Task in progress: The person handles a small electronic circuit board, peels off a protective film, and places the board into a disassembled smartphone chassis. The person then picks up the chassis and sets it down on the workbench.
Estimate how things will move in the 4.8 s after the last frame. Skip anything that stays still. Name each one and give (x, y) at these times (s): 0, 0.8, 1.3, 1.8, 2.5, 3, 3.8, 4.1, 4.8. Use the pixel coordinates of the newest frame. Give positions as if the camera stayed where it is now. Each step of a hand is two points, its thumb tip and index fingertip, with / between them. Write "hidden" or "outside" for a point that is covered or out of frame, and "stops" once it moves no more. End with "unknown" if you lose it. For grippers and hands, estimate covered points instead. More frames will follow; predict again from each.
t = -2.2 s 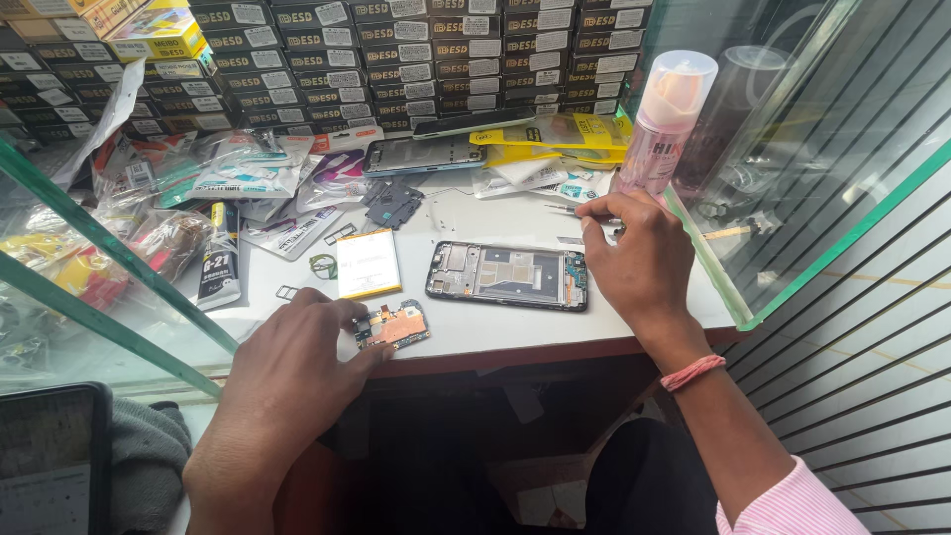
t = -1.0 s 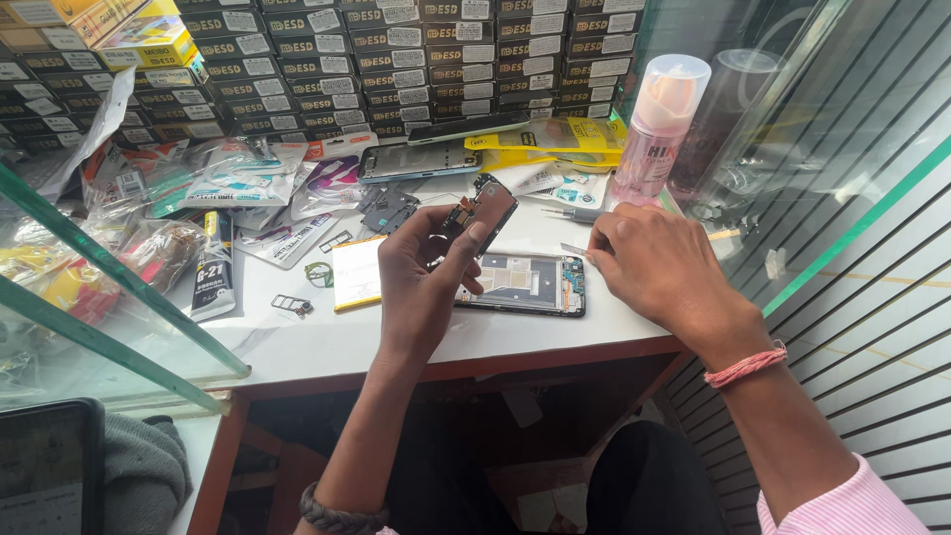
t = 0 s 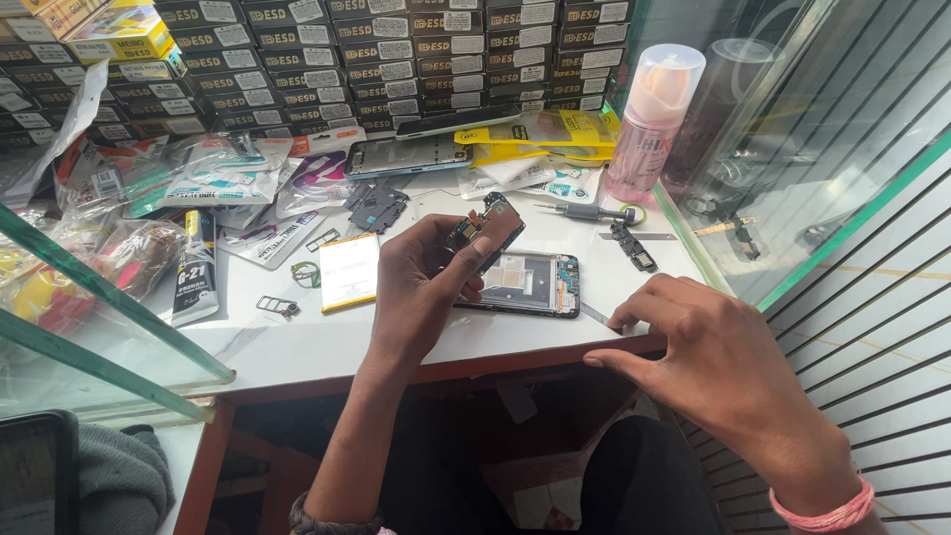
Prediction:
small circuit board with copper foil: (489, 229) (486, 236) (482, 236) (489, 242) (487, 240) (486, 234) (489, 236) (488, 240) (482, 261)
thin metal blade: (597, 317) (556, 239) (526, 224) hidden hidden hidden hidden (530, 227) hidden
right hand: (597, 362)/(622, 331) (559, 260)/(554, 235) (532, 234)/(533, 223) (520, 251)/(521, 227) (517, 259)/(520, 246) (514, 263)/(518, 256) (522, 254)/(530, 247) (533, 241)/(533, 225) (526, 260)/(525, 254)

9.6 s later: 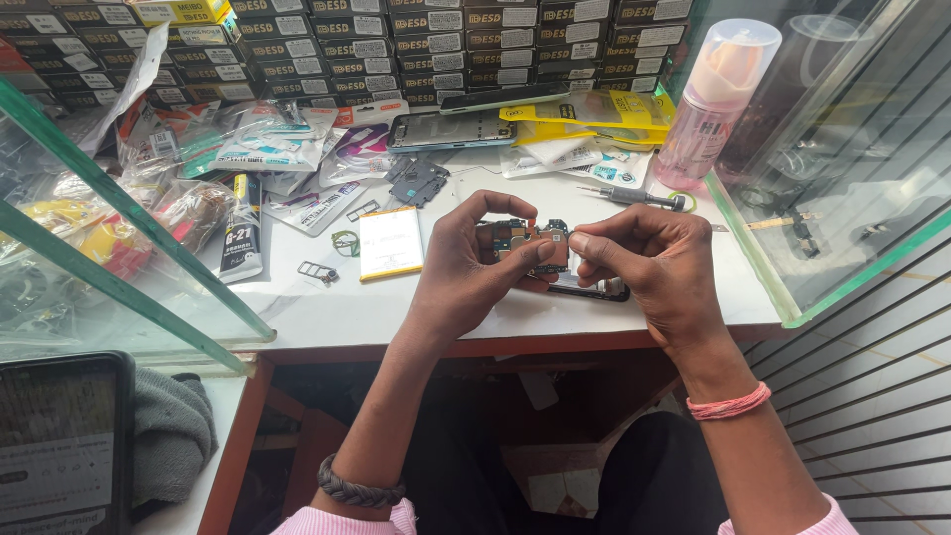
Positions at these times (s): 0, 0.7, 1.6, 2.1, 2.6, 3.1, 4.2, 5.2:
small circuit board with copper foil: (530, 244) (534, 242) (558, 228) (503, 202) (530, 223) (541, 234) (520, 222) (512, 223)
left hand: (545, 243)/(532, 214) (553, 257)/(537, 212) (559, 254)/(557, 215) (506, 212)/(496, 203) (519, 227)/(521, 202) (532, 238)/(535, 213) (534, 238)/(512, 210) (525, 228)/(516, 220)
right hand: (582, 239)/(580, 232) (576, 240)/(578, 227) (604, 217)/(603, 211) (596, 218)/(583, 207) (581, 238)/(582, 224) (585, 233)/(589, 221) (590, 232)/(583, 214) (583, 244)/(581, 218)

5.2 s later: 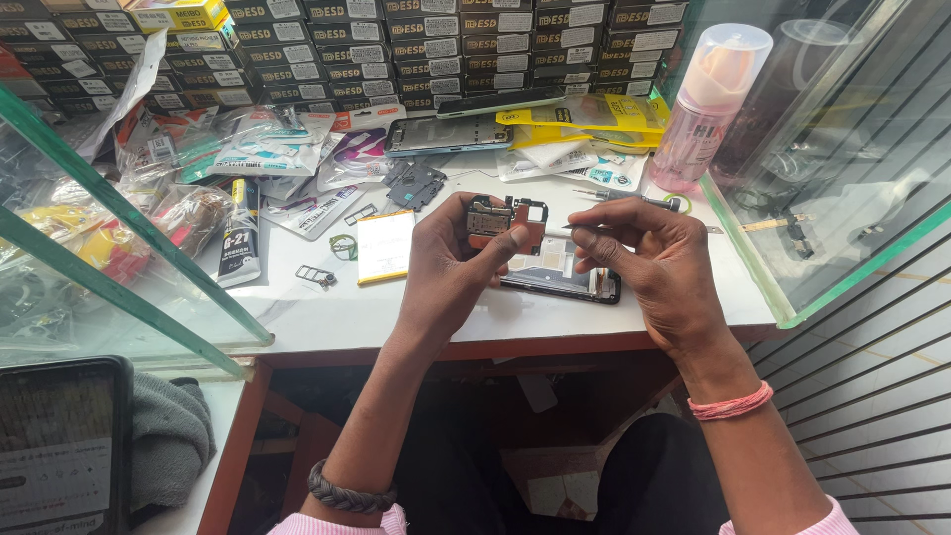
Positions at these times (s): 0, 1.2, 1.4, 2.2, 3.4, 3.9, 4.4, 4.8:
left hand: (521, 229)/(512, 222) (531, 236)/(512, 188) (526, 235)/(508, 186) (529, 241)/(515, 191) stops
right hand: (579, 245)/(577, 220) (558, 261)/(553, 238) (558, 263)/(553, 242) (558, 263)/(552, 242) (561, 262)/(553, 244) (558, 262)/(552, 245) (559, 263)/(553, 251) (560, 268)/(556, 255)

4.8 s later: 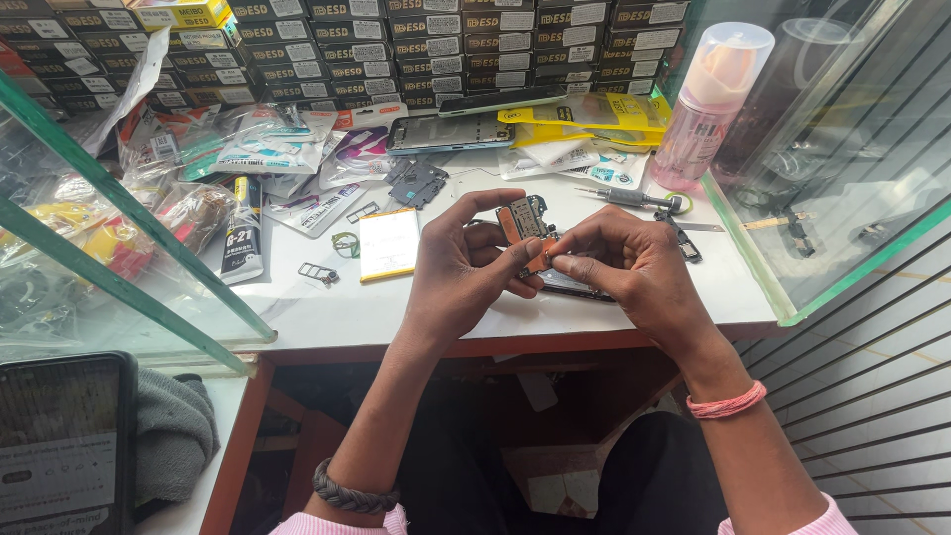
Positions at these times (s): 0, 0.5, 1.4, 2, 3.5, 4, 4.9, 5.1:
left hand: (535, 241)/(520, 192) (541, 250)/(512, 191) (508, 218)/(510, 195) (530, 239)/(516, 186) (512, 225)/(496, 201) (513, 239)/(534, 204) (509, 232)/(528, 197) (509, 232)/(526, 199)
right hand: (563, 267)/(558, 254) (569, 250)/(566, 239) (587, 227)/(572, 214) (580, 245)/(572, 234) (572, 243)/(578, 234) (572, 250)/(572, 233) (576, 248)/(582, 232) (561, 265)/(564, 251)

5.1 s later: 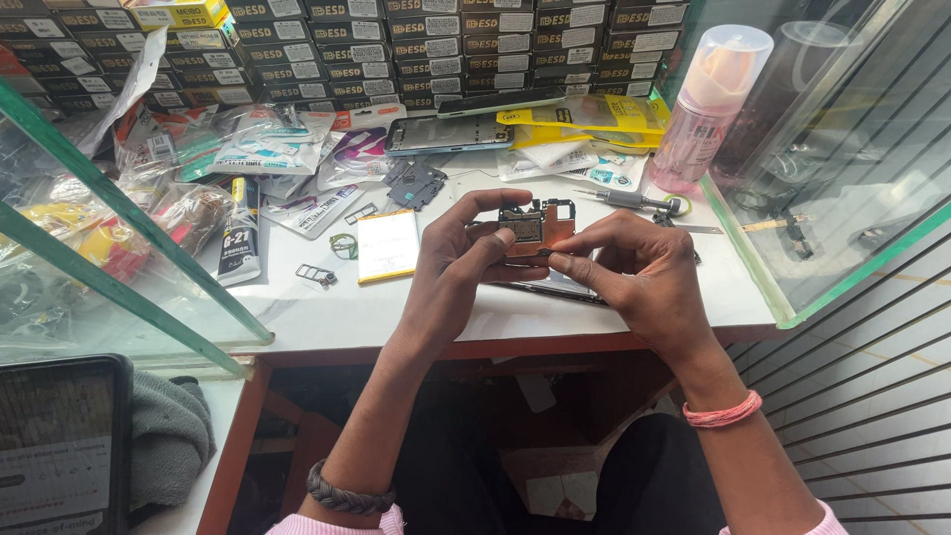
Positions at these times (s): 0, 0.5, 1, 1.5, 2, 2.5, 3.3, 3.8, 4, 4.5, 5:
small circuit board with copper foil: (536, 230) (543, 234) (548, 236) (553, 237) (551, 236) (553, 237) (548, 234) (545, 234) (544, 241) (536, 255) (535, 255)
left hand: (508, 232)/(525, 199) (519, 237)/(535, 202) (531, 245)/(546, 202) (536, 249)/(551, 207) (540, 250)/(552, 207) (539, 249)/(550, 206) (530, 243)/(542, 200) (536, 245)/(540, 204) (536, 240)/(543, 214) (536, 239)/(537, 231) (527, 232)/(536, 231)
right hand: (560, 265)/(563, 251) (569, 257)/(570, 239) (570, 254)/(571, 235) (569, 246)/(574, 221) (556, 254)/(560, 235) (588, 225)/(597, 211) (583, 236)/(591, 227) (586, 235)/(596, 225) (575, 245)/(583, 230) (565, 261)/(568, 246) (563, 260)/(566, 247)

